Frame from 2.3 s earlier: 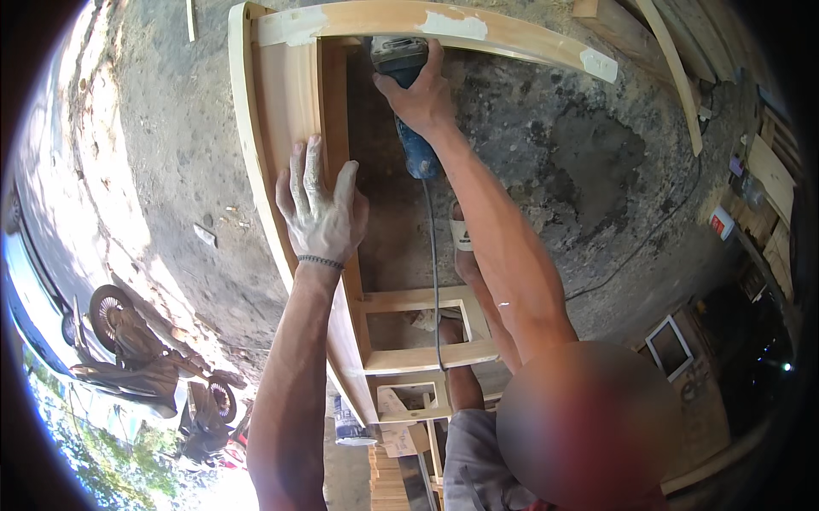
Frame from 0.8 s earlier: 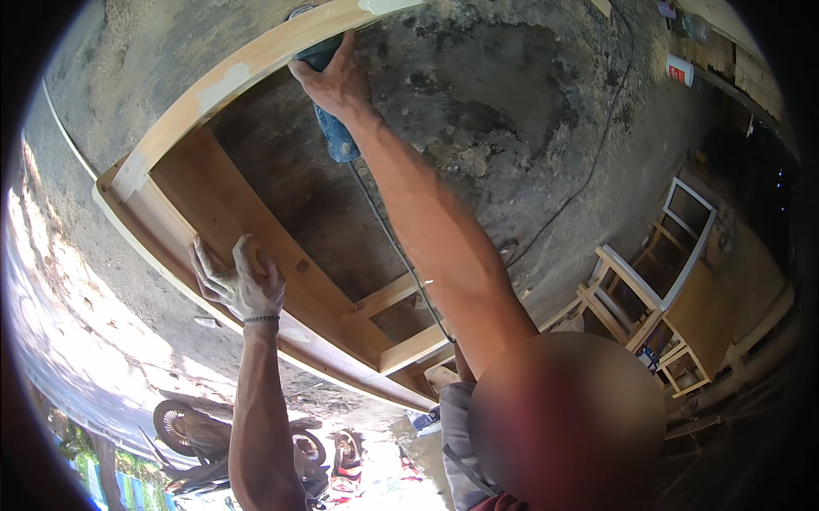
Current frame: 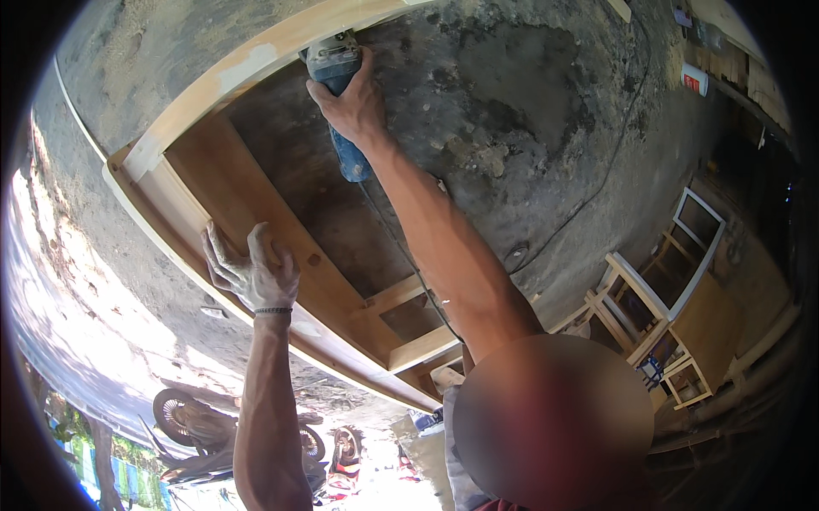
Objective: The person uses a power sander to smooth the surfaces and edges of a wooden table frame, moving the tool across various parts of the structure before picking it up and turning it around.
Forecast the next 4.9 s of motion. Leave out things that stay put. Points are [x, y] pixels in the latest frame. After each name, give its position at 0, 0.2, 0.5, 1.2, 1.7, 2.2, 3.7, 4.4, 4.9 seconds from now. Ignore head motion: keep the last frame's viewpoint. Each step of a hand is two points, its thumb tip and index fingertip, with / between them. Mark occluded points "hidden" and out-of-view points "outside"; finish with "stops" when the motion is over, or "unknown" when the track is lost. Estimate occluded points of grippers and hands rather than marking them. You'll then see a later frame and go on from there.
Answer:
blue corded power sander: [342, 97] [307, 112] [305, 117] [270, 136] [278, 131] [287, 123] [355, 98] [319, 129] [484, 73]
right hand: [308, 85]/[365, 42] [279, 118]/[319, 65] [269, 113]/[311, 56] [237, 143]/[269, 80] [242, 133]/[276, 75] [253, 124]/[288, 65] [325, 93]/[382, 59] [282, 162]/[342, 41] [446, 67]/[510, 5]

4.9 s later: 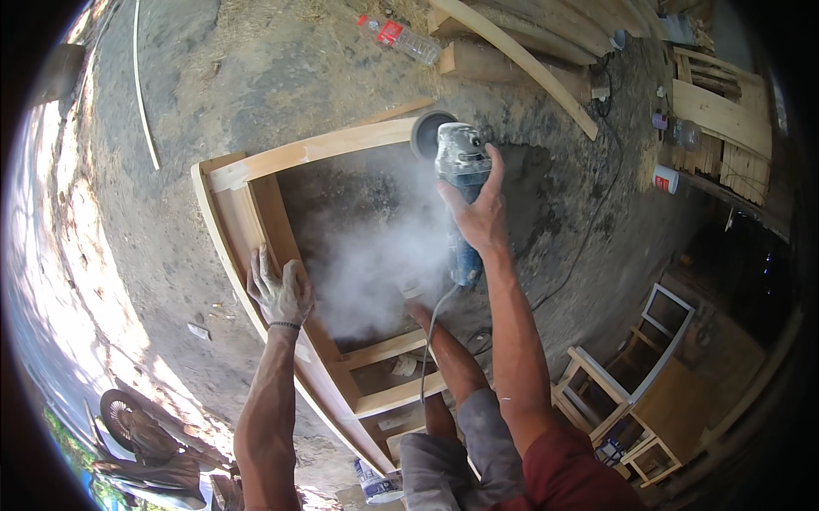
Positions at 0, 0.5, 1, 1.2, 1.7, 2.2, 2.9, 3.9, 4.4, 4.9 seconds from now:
blue corded power sander: [465, 192] [432, 187] [427, 186] [454, 178] [312, 198] [284, 199] [262, 208] [270, 226] [266, 228] [265, 220]
left hand: [298, 277]/[293, 264] [297, 278]/[293, 263] [295, 277]/[292, 264] [300, 275]/[298, 258] [275, 284]/[235, 281] [280, 285]/[248, 282] [268, 290]/[254, 283] stops
right hand: [443, 185]/[490, 147] [409, 179]/[456, 138] [403, 181]/[450, 137] [435, 169]/[484, 132] [288, 207]/[312, 135] [259, 209]/[275, 136] [238, 217]/[256, 144] [250, 235]/[262, 165] [246, 239]/[258, 168] [247, 232]/[258, 159]

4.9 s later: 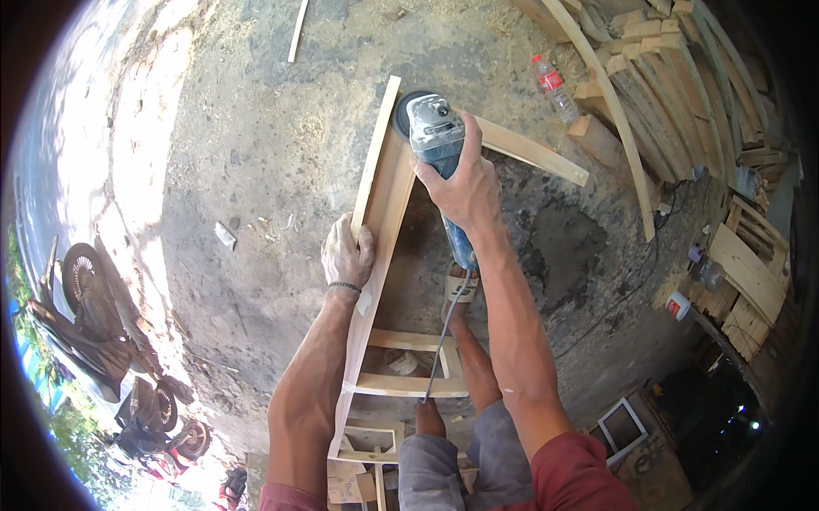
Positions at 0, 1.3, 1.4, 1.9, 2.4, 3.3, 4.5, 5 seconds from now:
blue corded power sander: [443, 164] [449, 144] [447, 142] [439, 164] [468, 182] [460, 170] [462, 174] [577, 244]
left hand: [363, 228]/[350, 214] [363, 228]/[349, 215] [363, 228]/[347, 214] [361, 227]/[348, 215] [360, 228]/[348, 215] [362, 228]/[349, 216] [356, 226]/[342, 214] [347, 225]/[336, 216]
right hand: [418, 163]/[467, 114] [422, 135]/[476, 95] [421, 132]/[476, 92] [413, 160]/[464, 113] [444, 179]/[493, 137] [435, 166]/[487, 124] [435, 174]/[495, 145] [577, 230]/[606, 236]

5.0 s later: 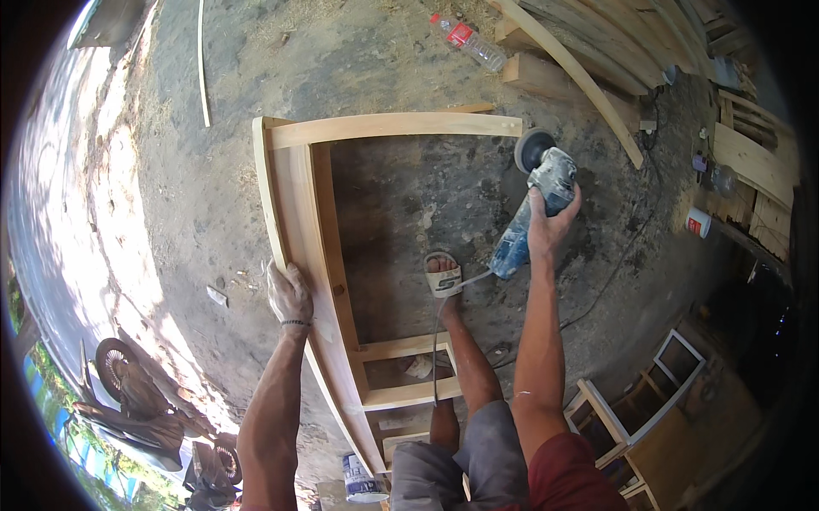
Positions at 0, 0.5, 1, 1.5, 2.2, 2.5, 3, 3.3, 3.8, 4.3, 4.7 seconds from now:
blue corded power sander: [539, 204] [513, 241] [299, 233] [322, 304] [317, 267] [318, 147] [322, 321] [324, 310] [323, 268] [366, 415] [363, 406]
left hand: [287, 264]/[279, 257] [300, 266]/[281, 258] [316, 260]/[288, 252] [302, 366]/[304, 357] [314, 371]/[324, 365] [314, 370]/[326, 365] unknown
right hand: [530, 189]/[573, 183] [517, 236]/[536, 205] [302, 253]/[273, 184] [329, 316]/[288, 271] [318, 286]/[286, 228] [288, 168]/[285, 93] [330, 330]/[295, 283] [333, 322]/[296, 271] [310, 283]/[291, 223] [376, 417]/[343, 400] [370, 412]/[342, 391]

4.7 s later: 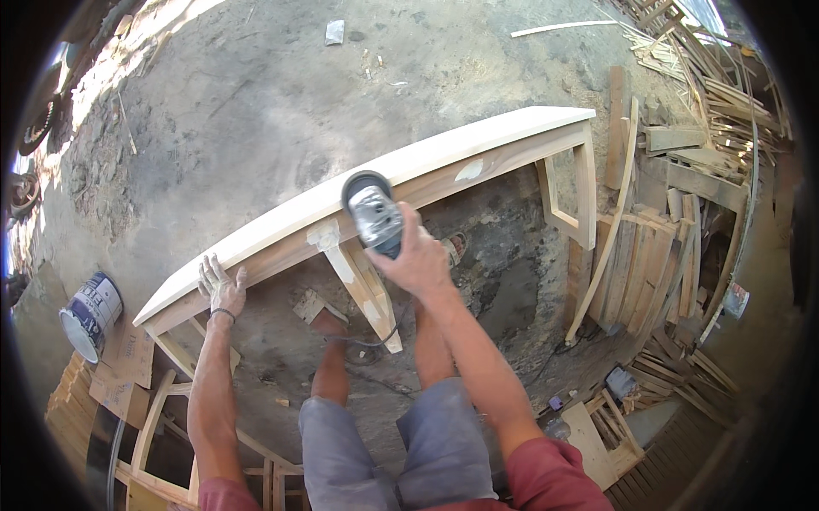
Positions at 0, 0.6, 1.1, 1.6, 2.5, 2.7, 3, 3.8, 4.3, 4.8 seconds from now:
blue corded power sander: [384, 238] [517, 189] [328, 263] [221, 298] [335, 255] [258, 292] [188, 326] [230, 316] [281, 289] [201, 322]
left hand: [240, 271]/[209, 256] [255, 272]/[218, 251] [238, 289]/[207, 258] [203, 315]/[169, 289] [194, 317]/[172, 284] [194, 315]/[175, 285] [180, 334]/[175, 322] [226, 325]/[244, 323] [284, 300]/[284, 314] [202, 331]/[215, 325]
right hand: [369, 251]/[401, 203] [503, 172]/[541, 162] [312, 273]/[345, 229] [220, 312]/[232, 266] [309, 252]/[355, 217] [246, 302]/[267, 259] [191, 337]/[188, 298] [223, 325]/[233, 290] [269, 297]/[291, 264] [199, 331]/[196, 301]

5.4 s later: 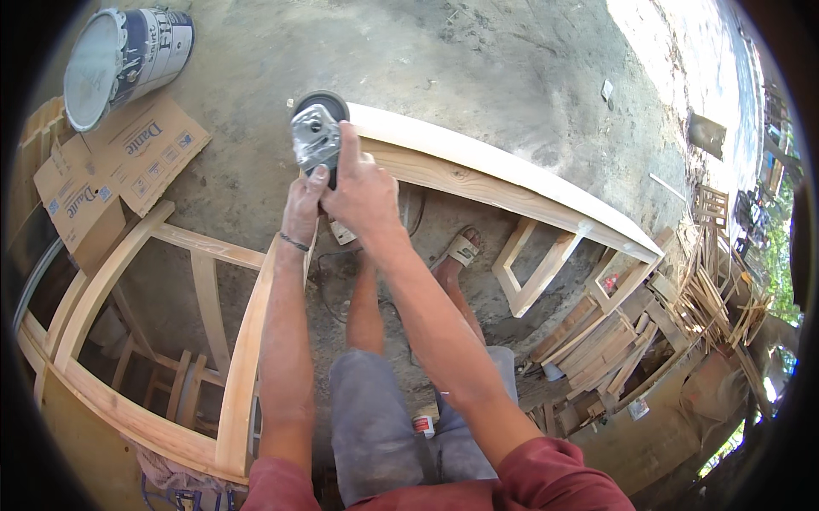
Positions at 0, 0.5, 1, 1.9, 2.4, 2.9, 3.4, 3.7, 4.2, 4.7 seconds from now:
blue corded power sander: [322, 160] [357, 174] [364, 174] [422, 258] [355, 215] [347, 206] [354, 193] [338, 224] [338, 229] [328, 223]
left hand: [318, 165]/[340, 175] [360, 184]/[365, 205] [367, 183]/[371, 192] [313, 284]/[303, 277] [286, 247]/[286, 244] [287, 246]/[285, 243] [312, 305]/[302, 293] [388, 405]/[413, 391] [379, 409]/[412, 406] [372, 336]/[364, 320]
right hand: [323, 176]/[352, 126] [358, 192]/[393, 144] [359, 189]/[395, 141] [407, 275]/[418, 220] [350, 226]/[339, 188] [338, 216]/[324, 181] [336, 203]/[330, 165] [326, 235]/[313, 199] stops

